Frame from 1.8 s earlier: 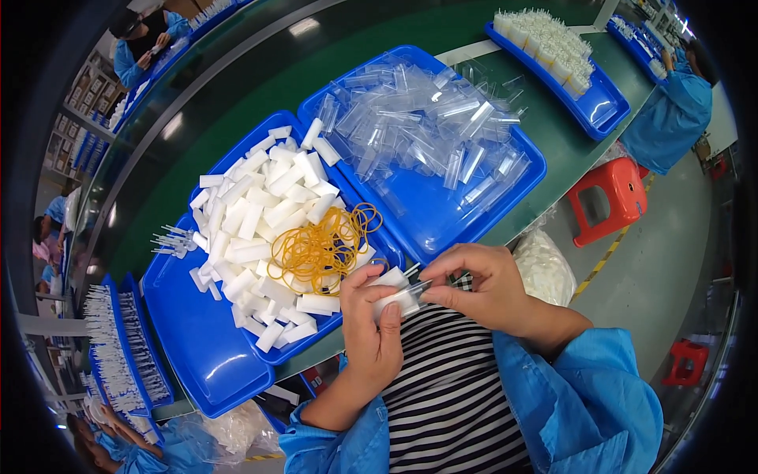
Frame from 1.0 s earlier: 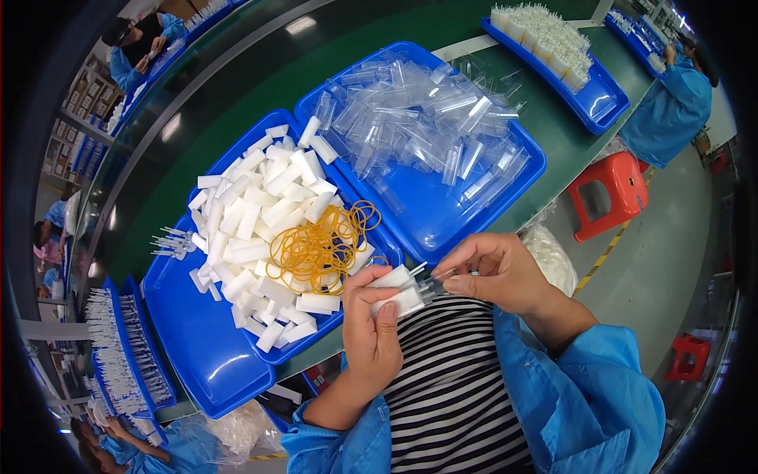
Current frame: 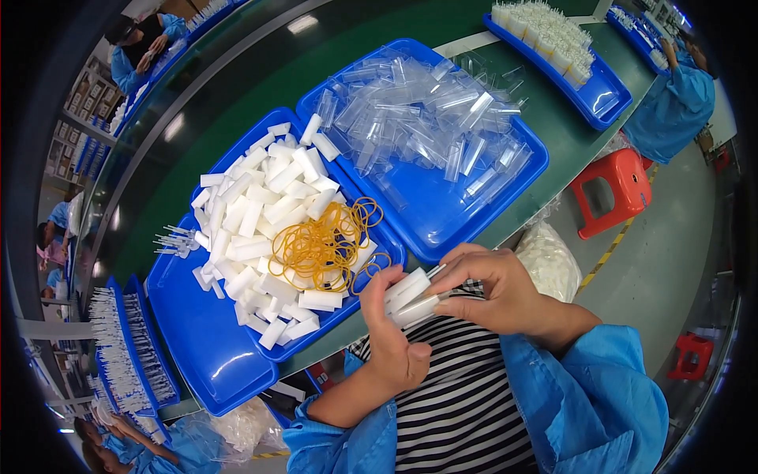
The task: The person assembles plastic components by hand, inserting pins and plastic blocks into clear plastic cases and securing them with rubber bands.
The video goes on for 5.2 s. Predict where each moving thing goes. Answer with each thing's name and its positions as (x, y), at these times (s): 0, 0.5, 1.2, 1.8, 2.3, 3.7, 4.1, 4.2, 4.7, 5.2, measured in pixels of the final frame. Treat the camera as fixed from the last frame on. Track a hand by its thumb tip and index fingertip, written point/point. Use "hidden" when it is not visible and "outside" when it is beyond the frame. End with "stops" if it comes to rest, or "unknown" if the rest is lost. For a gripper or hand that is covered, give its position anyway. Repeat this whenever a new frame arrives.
bunch of white plastic blocks with pins: (410, 299) (404, 294) (392, 298) (381, 294) (397, 292) (398, 290) (400, 292) (398, 293) (394, 298) (401, 294)
clear plastic case: (424, 307) (419, 305) (418, 309) (404, 302) hidden hidden hidden hidden hidden hidden
clear plastic case: hidden hidden hidden hidden (458, 247) (432, 275) (432, 277) (431, 280) (422, 290) (425, 284)
left hand: (420, 348)/(380, 274) (409, 309)/(403, 267) (407, 305)/(396, 283) (393, 303)/(385, 281) (412, 302)/(401, 282) (412, 301)/(401, 281) (409, 298)/(400, 281) (407, 297)/(399, 282) stops
right hand: (442, 309)/(434, 290) (435, 314)/(428, 298) (423, 298)/(411, 290) (389, 179)/(371, 173) (449, 264)/(437, 231) (443, 267)/(428, 267) (442, 271)/(426, 268) (442, 274)/(424, 269) (440, 282)/(422, 275) (436, 279)/(426, 262)

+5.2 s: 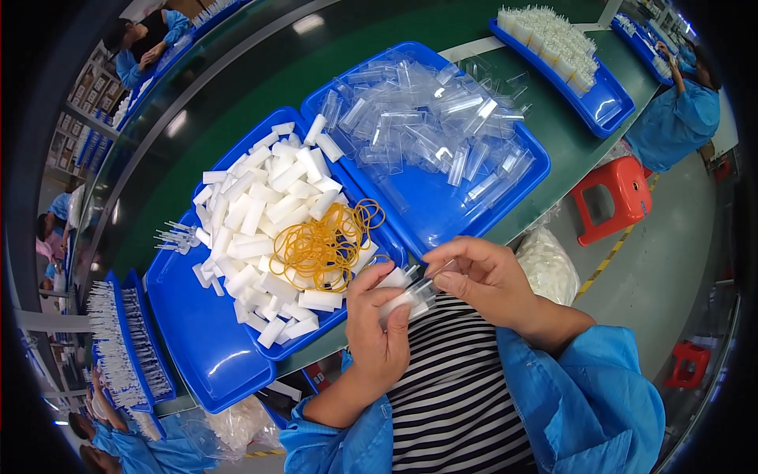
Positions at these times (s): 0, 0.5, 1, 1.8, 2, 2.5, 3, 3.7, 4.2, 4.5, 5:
bunch of white plastic blocks with pins: (402, 295) (409, 297) (411, 307) (400, 305) (396, 303) (389, 303) (397, 298) (396, 299) (400, 300) stops
clear plastic case: (426, 286) (421, 296) (421, 320) hidden hidden hidden hidden hidden hidden hidden hidden
clear plastic case: hidden hidden hidden hidden hidden (426, 222) (444, 256) (437, 281) (442, 280) (439, 280) (444, 274)
left hand: (406, 300)/(399, 288) (376, 340)/(375, 258) (405, 380)/(352, 276) (395, 313)/(384, 287) (385, 312)/(373, 286) (393, 310)/(378, 287) (406, 304)/(394, 280) (409, 303)/(397, 282) (412, 307)/(401, 286) stops
right hand: (437, 281)/(428, 264) (443, 290)/(445, 272) (431, 331)/(433, 310) (428, 244)/(424, 238) (402, 195)/(400, 183) (440, 227)/(429, 209) (444, 272)/(432, 256) (455, 271)/(449, 263) (447, 282)/(448, 262) (444, 277)/(440, 261) (447, 281)/(437, 255)

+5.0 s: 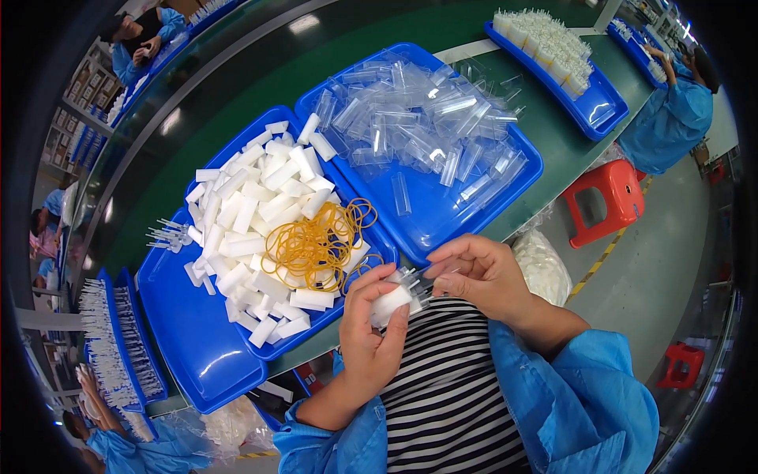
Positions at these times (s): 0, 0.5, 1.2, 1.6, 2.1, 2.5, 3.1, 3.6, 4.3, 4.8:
bunch of white plastic blocks with pins: (394, 300) (395, 300) (396, 299) (396, 298) (394, 298) (398, 299) (409, 303) (403, 307) (414, 314) (403, 339)
clear plastic case: (436, 274) (432, 274) (432, 281) (434, 275) (435, 277) (433, 291) (434, 295) (411, 320) hidden hidden
right hand: (440, 281)/(429, 255) (437, 278)/(428, 264) (442, 285)/(432, 273) (441, 281)/(430, 258) (438, 285)/(430, 261) (438, 296)/(435, 278) (442, 302)/(442, 277) (421, 329)/(425, 306) (424, 347)/(403, 272) (409, 358)/(374, 316)

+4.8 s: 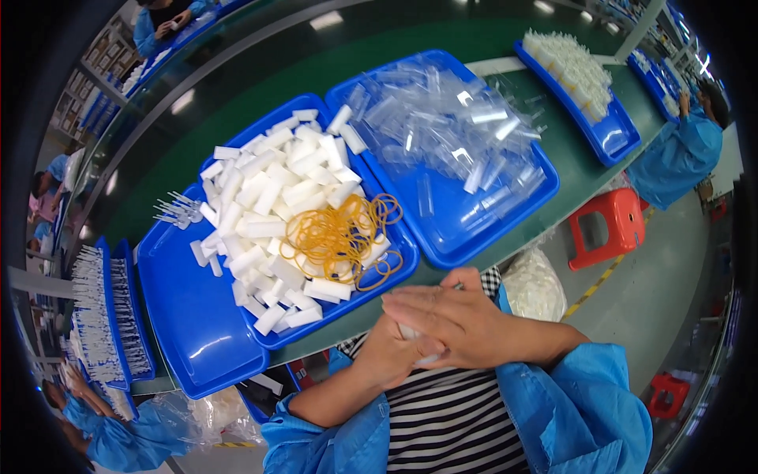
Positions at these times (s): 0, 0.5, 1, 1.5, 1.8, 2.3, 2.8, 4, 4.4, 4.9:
bunch of white plastic blocks with pins: (417, 339) (366, 330) (357, 315) (335, 316) (339, 364) (406, 310) (427, 305) (456, 299) (487, 277) (622, 121)
yellow rubber band: hidden hidden (336, 202) (358, 271) (418, 325) (394, 360) (445, 311) (463, 299) (490, 276) (623, 121)
left hand: (437, 343)/(440, 295) (391, 345)/(387, 316) (395, 337)/(382, 305) (373, 323)/(350, 296) (353, 409)/(362, 374) (430, 320)/(358, 231) (433, 305)/(373, 256) (467, 317)/(431, 256) (469, 328)/(440, 264) (391, 356)/(348, 301)
right hand: (419, 359)/(393, 313) (376, 250)/(357, 205) (357, 199)/(361, 194) (381, 280)/(388, 268) (441, 287)/(434, 296) (427, 413)/(414, 390) (453, 314)/(426, 264) (475, 304)/(465, 268) (508, 284)/(504, 247) (618, 111)/(633, 112)

